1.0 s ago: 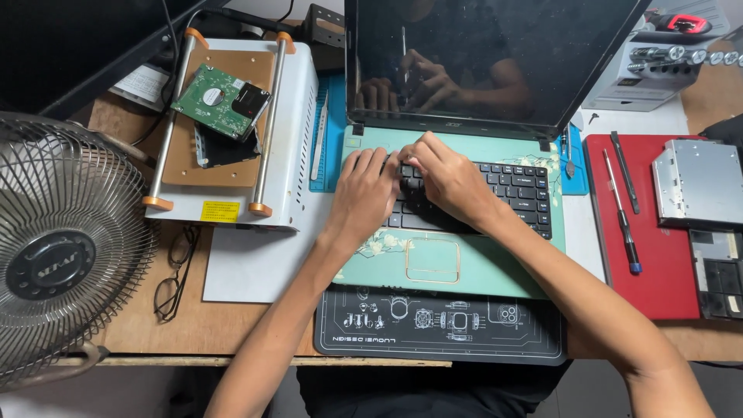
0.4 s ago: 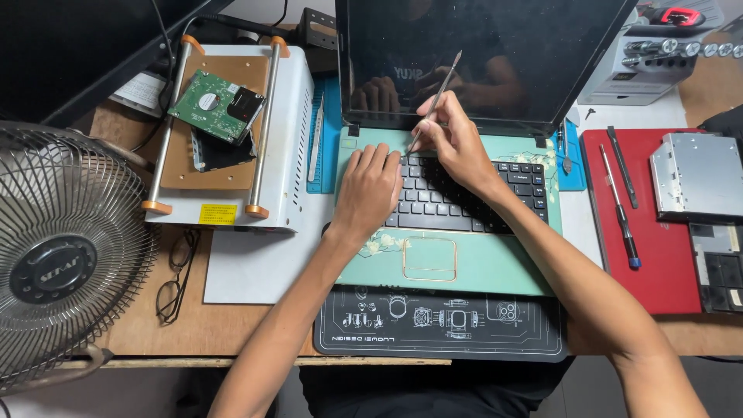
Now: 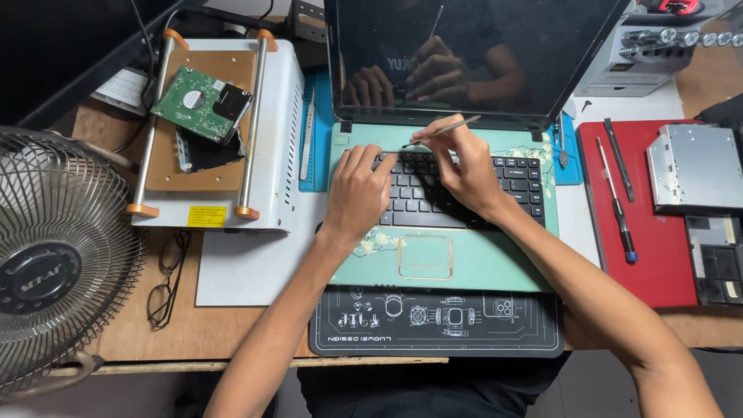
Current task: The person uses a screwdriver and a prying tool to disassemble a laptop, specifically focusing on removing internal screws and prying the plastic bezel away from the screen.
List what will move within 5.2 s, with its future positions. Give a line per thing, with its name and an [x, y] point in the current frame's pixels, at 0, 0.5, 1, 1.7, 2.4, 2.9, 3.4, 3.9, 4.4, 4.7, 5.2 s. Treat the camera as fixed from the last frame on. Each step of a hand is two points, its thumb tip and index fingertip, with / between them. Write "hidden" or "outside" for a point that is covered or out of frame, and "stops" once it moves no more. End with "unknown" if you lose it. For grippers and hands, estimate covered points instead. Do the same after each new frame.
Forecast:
thin metal prying tool: [442, 130] [430, 154] [414, 187] [427, 129] [436, 165] [405, 209] [419, 162] [430, 98] [428, 98] [449, 81] [478, 129]
left hand: [383, 167]/[393, 160] [375, 170]/[393, 163] [377, 163]/[390, 153] [378, 168]/[389, 155] [373, 170]/[393, 163] [375, 171]/[392, 163] [375, 167]/[388, 153] [385, 168]/[392, 150] [394, 165]/[393, 152] stops
right hand: [426, 138]/[422, 130] [419, 157]/[410, 155] [417, 171]/[399, 173] [416, 141]/[410, 132] [420, 163]/[414, 163] [407, 184]/[397, 188] [411, 154]/[407, 162] [411, 119]/[408, 115] [410, 118]/[407, 112] [462, 110]/[451, 116] [490, 145]/[493, 152]

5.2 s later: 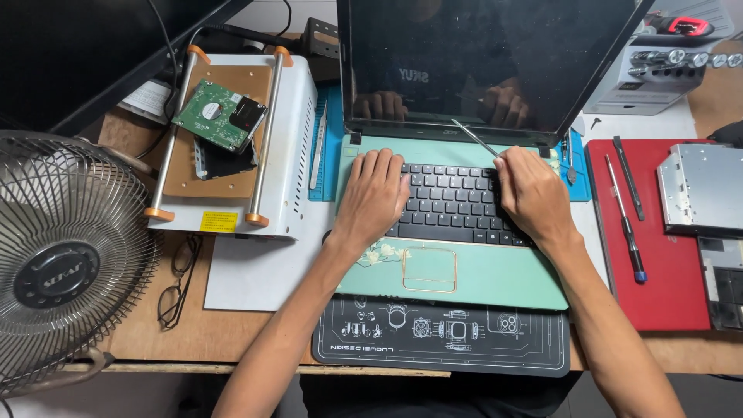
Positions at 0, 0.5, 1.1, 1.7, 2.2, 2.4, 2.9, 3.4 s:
thin metal prying tool: [485, 145] [490, 149] [495, 148] [494, 147] [496, 148] [498, 145] [530, 155] [568, 153]
black laptop keyboard: [448, 204] [448, 204] [448, 204] [448, 204] [448, 204] [451, 201] [451, 200] [464, 258]
left hand: [407, 178]/[399, 167] [406, 177]/[396, 165] [410, 169]/[391, 162] [415, 155]/[390, 158] [413, 152]/[394, 155] [413, 152]/[395, 156] [447, 186]/[427, 172] [430, 264]/[436, 276]
right hand: [497, 162]/[500, 168] [502, 165]/[504, 170] [508, 163]/[510, 168] [504, 160]/[509, 164] [505, 162]/[509, 166] [507, 160]/[511, 164] [539, 173]/[543, 166] [590, 169]/[575, 155]

